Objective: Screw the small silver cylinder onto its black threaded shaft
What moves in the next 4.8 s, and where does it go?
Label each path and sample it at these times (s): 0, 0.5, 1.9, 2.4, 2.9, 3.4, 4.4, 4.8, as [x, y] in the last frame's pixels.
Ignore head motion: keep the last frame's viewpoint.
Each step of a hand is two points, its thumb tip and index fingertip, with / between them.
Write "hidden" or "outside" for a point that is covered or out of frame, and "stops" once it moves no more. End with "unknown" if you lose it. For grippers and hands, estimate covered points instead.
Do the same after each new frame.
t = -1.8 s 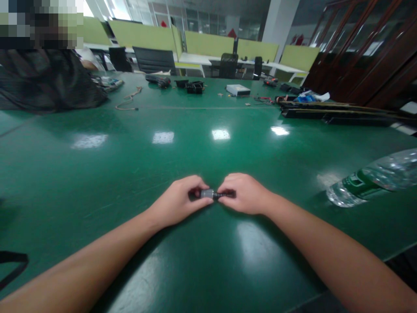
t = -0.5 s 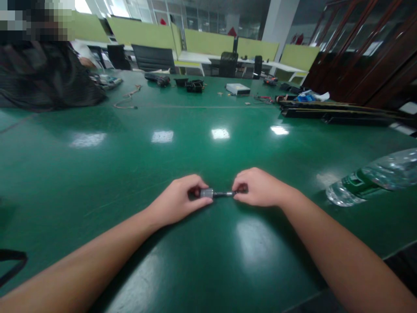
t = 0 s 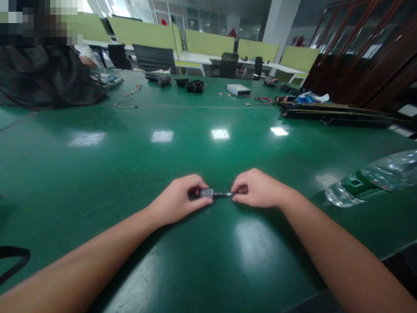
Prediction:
right hand: [235, 198]/[232, 197] [222, 203]/[219, 199] [217, 202]/[214, 199] [215, 202]/[213, 199] [215, 202]/[213, 199] [220, 201]/[218, 199] [230, 201]/[228, 198] [217, 205]/[214, 196]

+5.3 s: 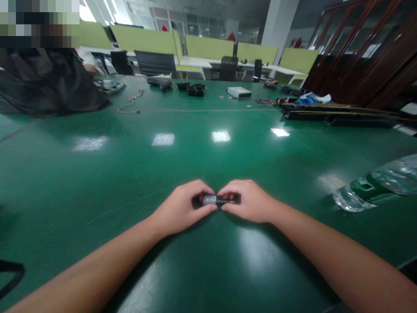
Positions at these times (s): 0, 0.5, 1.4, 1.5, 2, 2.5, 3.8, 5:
right hand: [223, 208]/[218, 201] [222, 206]/[218, 204] [226, 206]/[222, 204] [227, 206]/[223, 204] [233, 206]/[229, 205] [240, 205]/[236, 202] [225, 206]/[221, 204] [221, 207]/[222, 204]

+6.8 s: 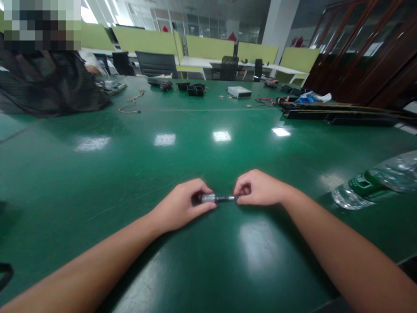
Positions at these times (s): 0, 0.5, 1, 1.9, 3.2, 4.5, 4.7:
right hand: [238, 202]/[235, 200] [219, 207]/[216, 201] [224, 205]/[218, 203] [226, 205]/[221, 203] [218, 206]/[217, 203] [227, 205]/[223, 203] [231, 205]/[228, 203]

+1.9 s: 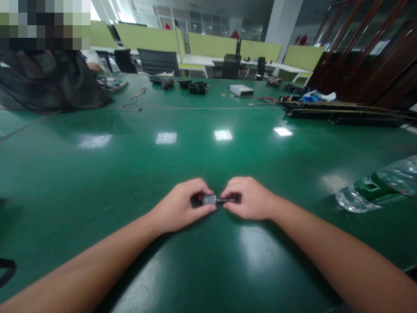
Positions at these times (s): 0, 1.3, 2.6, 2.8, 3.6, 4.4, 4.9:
right hand: [227, 206]/[222, 204] [219, 207]/[218, 203] [228, 206]/[224, 204] [232, 205]/[229, 203] [233, 204]/[231, 202] [220, 206]/[217, 204] [222, 206]/[219, 204]

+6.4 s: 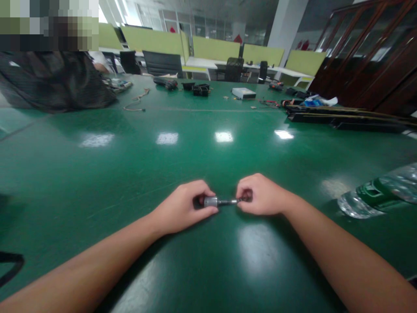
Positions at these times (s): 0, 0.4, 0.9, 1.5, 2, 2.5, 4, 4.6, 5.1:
right hand: [241, 205]/[239, 204] [238, 206]/[237, 204] [223, 206]/[219, 204] [222, 207]/[219, 205] [226, 208]/[223, 206] [232, 208]/[230, 206] [223, 211]/[219, 208] [226, 210]/[222, 209] [229, 209]/[226, 209]

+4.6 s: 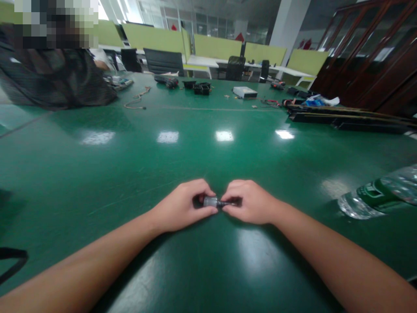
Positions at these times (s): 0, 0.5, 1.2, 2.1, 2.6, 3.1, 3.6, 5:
right hand: [225, 209]/[222, 208] [229, 208]/[225, 208] [244, 204]/[241, 202] [222, 208]/[218, 205] [223, 208]/[219, 207] [228, 209]/[226, 207] [237, 207]/[235, 206] [223, 208]/[218, 205]

